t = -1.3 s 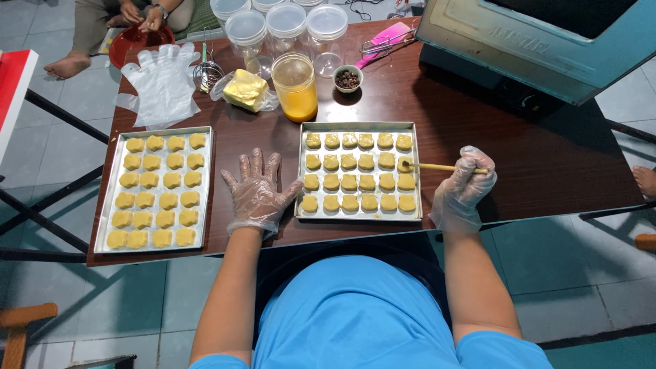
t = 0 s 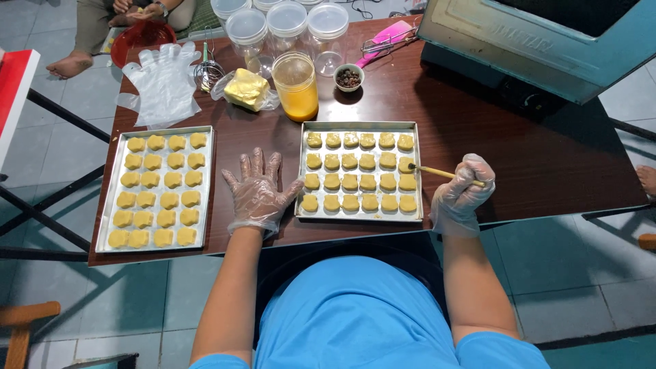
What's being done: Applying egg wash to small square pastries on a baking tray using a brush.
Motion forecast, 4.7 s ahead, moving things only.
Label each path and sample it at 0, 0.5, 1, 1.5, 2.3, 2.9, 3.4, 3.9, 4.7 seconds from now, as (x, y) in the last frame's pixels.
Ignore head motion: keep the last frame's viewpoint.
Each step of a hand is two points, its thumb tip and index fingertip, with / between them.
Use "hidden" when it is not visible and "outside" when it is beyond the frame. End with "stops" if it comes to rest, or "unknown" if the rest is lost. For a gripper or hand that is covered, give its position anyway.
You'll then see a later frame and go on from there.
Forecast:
right hand: (470, 168)/(470, 164) (458, 163)/(447, 162) (466, 168)/(456, 169) (469, 162)/(457, 166) (483, 167)/(465, 173) (483, 165)/(469, 172) (478, 156)/(465, 161) (481, 148)/(473, 146) (478, 148)/(470, 146)

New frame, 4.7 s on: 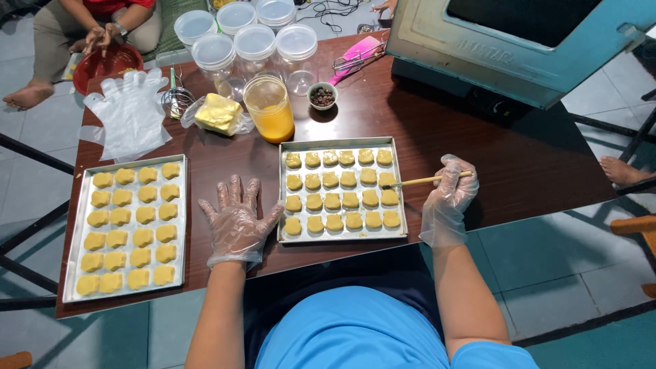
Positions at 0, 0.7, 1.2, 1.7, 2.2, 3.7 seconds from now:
wooden-handled pastry brush: (427, 180) (422, 180) (421, 181) (422, 182) (420, 181) (398, 171)
left hand: (284, 204)/(254, 183) (281, 211)/(275, 189) stops
right hand: (455, 160)/(447, 158) (450, 160)/(443, 158) (430, 171)/(427, 170) (429, 172)/(426, 173) (429, 170)/(426, 171) (405, 167)/(400, 165)

